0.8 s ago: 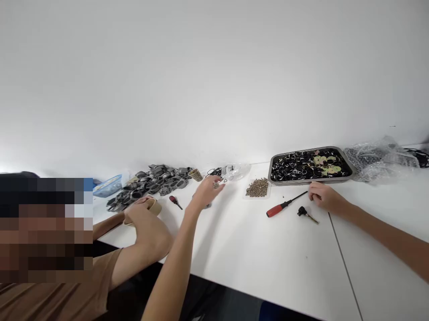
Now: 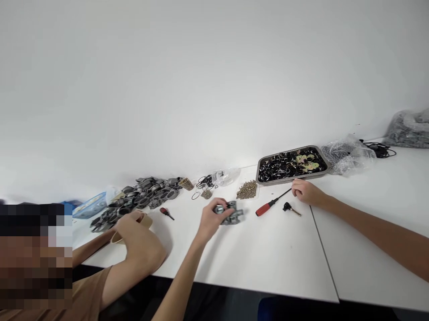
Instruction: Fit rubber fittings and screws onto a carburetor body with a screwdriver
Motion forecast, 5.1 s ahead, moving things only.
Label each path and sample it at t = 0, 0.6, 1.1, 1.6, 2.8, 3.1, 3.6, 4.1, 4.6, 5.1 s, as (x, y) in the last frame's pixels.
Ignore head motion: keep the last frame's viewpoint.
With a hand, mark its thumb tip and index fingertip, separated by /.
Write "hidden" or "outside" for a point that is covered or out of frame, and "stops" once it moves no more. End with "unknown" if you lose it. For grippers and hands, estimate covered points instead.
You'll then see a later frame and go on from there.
grey metal carburetor body: (231, 213) (302, 242) (291, 241) (296, 236) (297, 237) (295, 236) (295, 237) (294, 236) (294, 236) (295, 242)
black fitting with brass shaft: (288, 207) (288, 207) (288, 207) (288, 207) (267, 230) (266, 229) (267, 231) (279, 233) (269, 230) (267, 231)
left hand: (233, 208)/(225, 210) (298, 248)/(294, 232) (288, 250)/(289, 227) (271, 217)/(285, 214) (274, 232)/(270, 227) (273, 232)/(269, 227) (271, 236)/(268, 227) (279, 239)/(276, 227) (269, 232)/(267, 226) (268, 234)/(264, 227)
right hand: (300, 190)/(298, 197) (299, 190)/(298, 197) (299, 191)/(299, 197) (299, 191)/(298, 197) (276, 226)/(276, 230) (275, 225)/(279, 231) (275, 220)/(279, 228) (275, 218)/(280, 227) (274, 218)/(276, 223) (273, 238)/(279, 239)

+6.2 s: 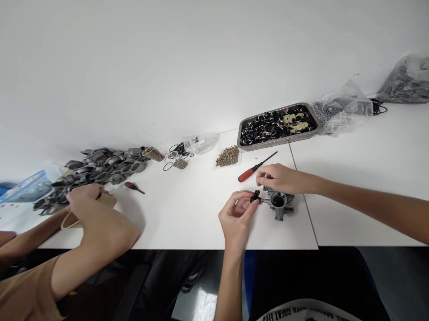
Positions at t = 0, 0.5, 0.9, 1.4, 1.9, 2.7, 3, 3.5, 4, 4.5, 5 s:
grey metal carburetor body: (280, 202) (281, 201) (280, 202) (273, 202) (271, 204) (274, 201) (275, 200) (273, 200) (269, 196) stops
long red-handled screwdriver: (253, 170) (253, 170) (253, 168) (214, 148) (175, 153) (224, 152) stops
round brass disc: hidden hidden hidden hidden hidden hidden hidden hidden hidden (294, 121) (275, 154)
left hand: (259, 199)/(254, 196) (268, 203)/(264, 199) (254, 175)/(254, 167) (214, 145)/(212, 144) (160, 139)/(166, 148) (220, 142)/(220, 147) stops
right hand: (259, 181)/(262, 189) (261, 181)/(265, 190) (260, 181)/(265, 192) (258, 181)/(263, 192) (257, 181)/(264, 193) (258, 181)/(264, 192) (259, 181)/(264, 191) (255, 180)/(262, 190) (299, 126)/(300, 124) (298, 122)/(296, 122) (272, 153)/(272, 155)

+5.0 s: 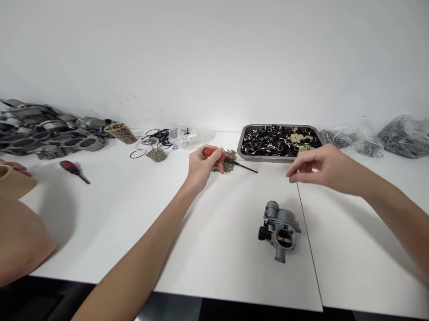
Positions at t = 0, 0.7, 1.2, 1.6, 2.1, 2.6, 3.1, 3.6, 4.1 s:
round brass disc: (292, 178) (286, 235) (286, 237) (285, 236) stops
right hand: (291, 177)/(288, 178) (289, 229)/(277, 235) (288, 233)/(269, 235) (290, 232)/(277, 240) (289, 232)/(275, 238) (291, 231)/(274, 241) (291, 234)/(273, 235) (281, 233)/(274, 231) (272, 187)/(272, 184)

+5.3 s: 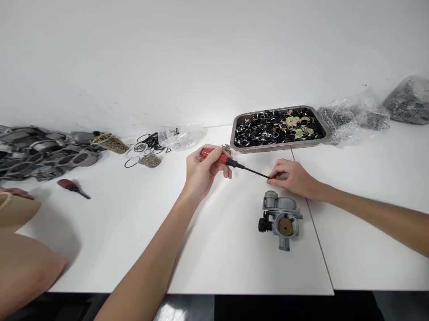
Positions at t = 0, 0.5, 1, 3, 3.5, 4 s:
grey metal carburetor body: (284, 219) (284, 219) (282, 224) (286, 228) (286, 227) (285, 224)
long red-handled screwdriver: (227, 160) (237, 116) (251, 161) hidden hidden hidden
tiny metal screw: (269, 177) (276, 177) (293, 207) hidden hidden hidden
left hand: (225, 147)/(221, 155) (260, 74)/(253, 88) unknown
right hand: (267, 181)/(270, 183) (273, 187)/(274, 181) (293, 257)/(251, 218) (281, 227)/(256, 224) stops

